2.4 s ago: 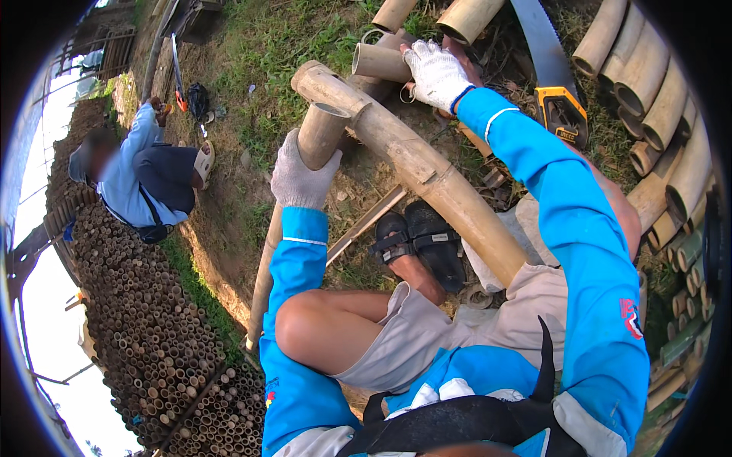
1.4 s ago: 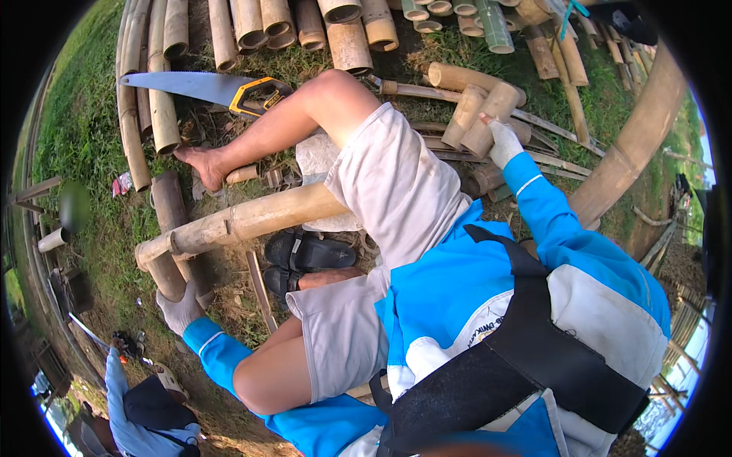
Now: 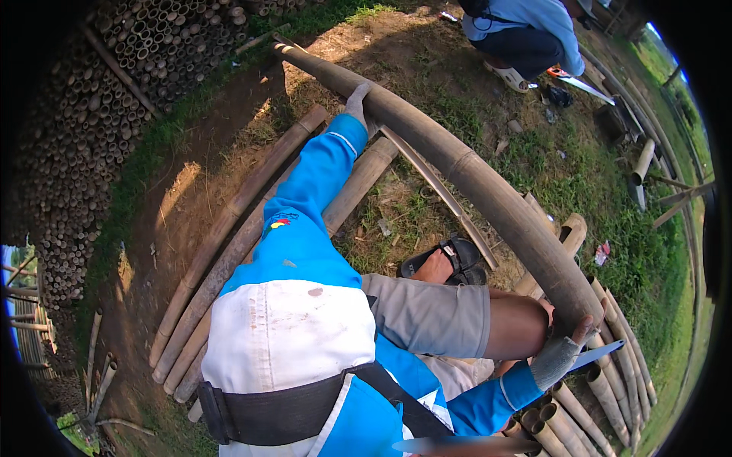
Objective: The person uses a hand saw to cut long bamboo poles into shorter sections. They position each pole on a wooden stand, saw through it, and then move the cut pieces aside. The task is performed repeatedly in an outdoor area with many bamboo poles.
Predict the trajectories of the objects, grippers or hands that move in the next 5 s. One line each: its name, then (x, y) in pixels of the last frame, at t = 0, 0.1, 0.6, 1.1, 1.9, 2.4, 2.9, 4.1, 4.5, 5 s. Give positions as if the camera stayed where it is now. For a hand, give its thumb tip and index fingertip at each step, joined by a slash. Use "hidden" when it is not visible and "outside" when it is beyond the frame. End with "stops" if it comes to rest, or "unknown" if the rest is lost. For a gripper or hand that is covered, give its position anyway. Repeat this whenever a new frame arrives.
thick brown bamboo pole: (421, 133) (420, 134) (311, 199) (268, 223) (286, 216) (293, 207) (298, 197) stops
long tan bamboo pole: hidden hidden hidden hidden hidden hidden (576, 454) (569, 456) (565, 435) (563, 410)
thin split bamboo strip: (419, 166) (419, 166) (419, 166) (419, 166) (403, 146) (418, 169) (408, 163) stops
left hand: (365, 84)/(374, 89) (372, 90)/(380, 94) (254, 199)/(266, 197) (210, 289)/(223, 289) (266, 271)/(249, 245) (263, 262)/(242, 239) (334, 253)/(327, 221) (485, 135)/(484, 110) (511, 346)/(538, 323) (460, 282)/(497, 270)
right hand: (595, 320)/(597, 306) (602, 315)/(602, 306) (548, 170)/(555, 175) (372, 140)/(390, 127) (423, 200)/(429, 188) (424, 201)/(427, 191) (449, 131)/(458, 118) (546, 434)/(544, 423) (492, 337)/(494, 315) (547, 407)/(550, 387)

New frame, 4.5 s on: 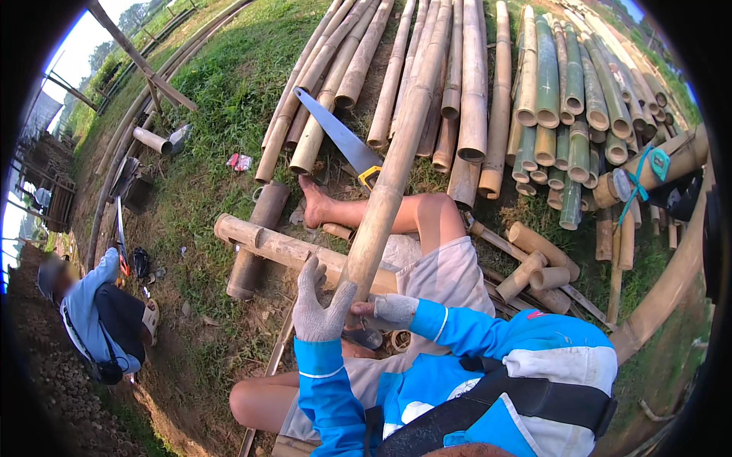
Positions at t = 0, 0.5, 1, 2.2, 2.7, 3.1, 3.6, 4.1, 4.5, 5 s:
long tan bamboo pole: (406, 143) (382, 158) (378, 157) (230, 298) (255, 313) (260, 299) (260, 299) (260, 299) (260, 299) (267, 284)
thin split bamboo strip: (270, 371) (270, 371) (270, 371) (270, 371) (269, 402) (282, 374) (274, 387) (256, 374) (245, 361) (241, 344)
left hand: (348, 291)/(314, 266) (324, 361)/(295, 332) (316, 379)/(286, 368) (213, 406)/(193, 399) (243, 406)/(243, 424) (263, 374)/(279, 385) (255, 393)/(269, 398) (236, 381)/(244, 385) (223, 373)/(233, 374) (235, 347)/(229, 364)
right hand: (353, 303)/(336, 299) (398, 151)/(378, 161) (385, 145)/(360, 154) (245, 229)/(236, 219) (234, 313)/(239, 318) (273, 305)/(272, 298) (305, 328)/(291, 323) (286, 314)/(278, 310) (263, 307)/(256, 301) (259, 279)/(252, 267)

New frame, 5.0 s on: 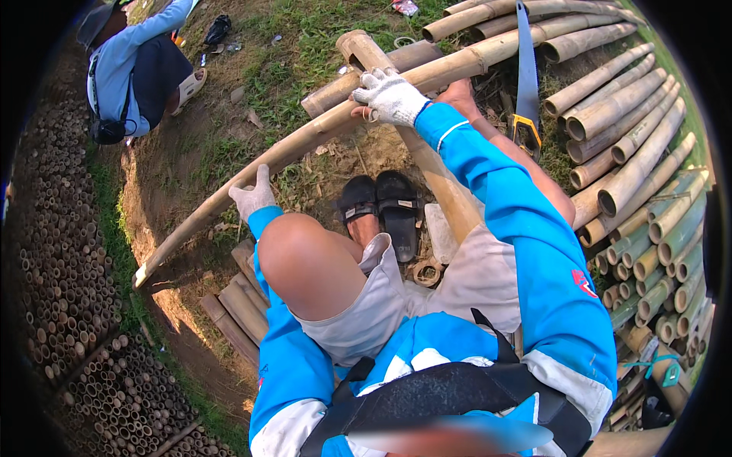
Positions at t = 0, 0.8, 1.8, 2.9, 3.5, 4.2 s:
long tan bamboo pole: (332, 121) (326, 113) (307, 104) (306, 103) (295, 111) (306, 112)
thin split bamboo strip: (269, 160) (271, 159) (241, 162) (242, 158) (249, 177) (249, 177)
hand saw with yellow and black handle: (527, 91) (527, 88) (403, 78) (373, 46) (387, 72) (416, 126)
left hand: (268, 163)/(247, 175) (347, 120)/(337, 90) (328, 109)/(314, 85) (328, 106)/(318, 81) (341, 114)/(327, 71) (348, 90)/(339, 69)
right hand: (355, 115)/(356, 98) (510, 152)/(519, 144) (420, 146)/(429, 127) (394, 100)/(396, 72) (406, 124)/(409, 95) (453, 217)/(463, 181)

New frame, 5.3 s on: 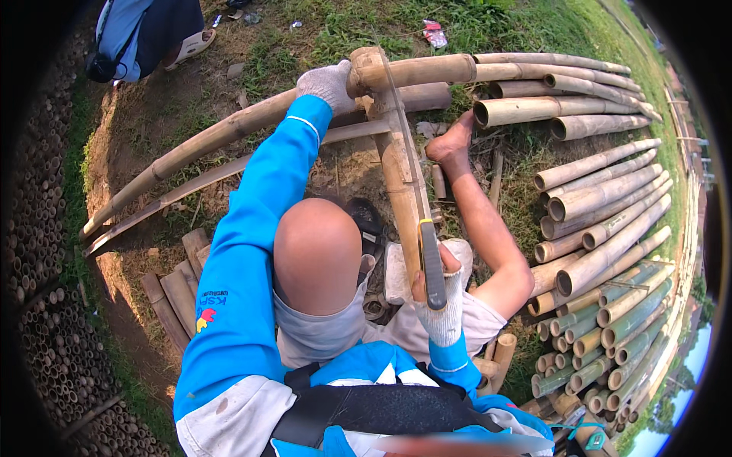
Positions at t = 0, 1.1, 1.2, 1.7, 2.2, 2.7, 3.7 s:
long tan bamboo pole: (293, 102) (284, 113) (283, 115) (282, 114) (284, 116) (284, 111) (290, 114)
hand saw with yellow and black handle: (416, 183) (413, 169) (420, 192) (418, 199) (411, 167) (405, 125) (398, 96)
left hand: (353, 98)/(346, 74) (352, 106)/(347, 81) (353, 106)/(348, 81) (354, 105)/(348, 82) (355, 105)/(349, 80) (355, 109)/(349, 83) (359, 113)/(354, 85)
right hand: (419, 256)/(436, 227) (417, 253)/(436, 224) (421, 271)/(444, 242) (421, 278)/(439, 255) (414, 242)/(430, 216) (410, 203)/(426, 176) (403, 157)/(416, 130)

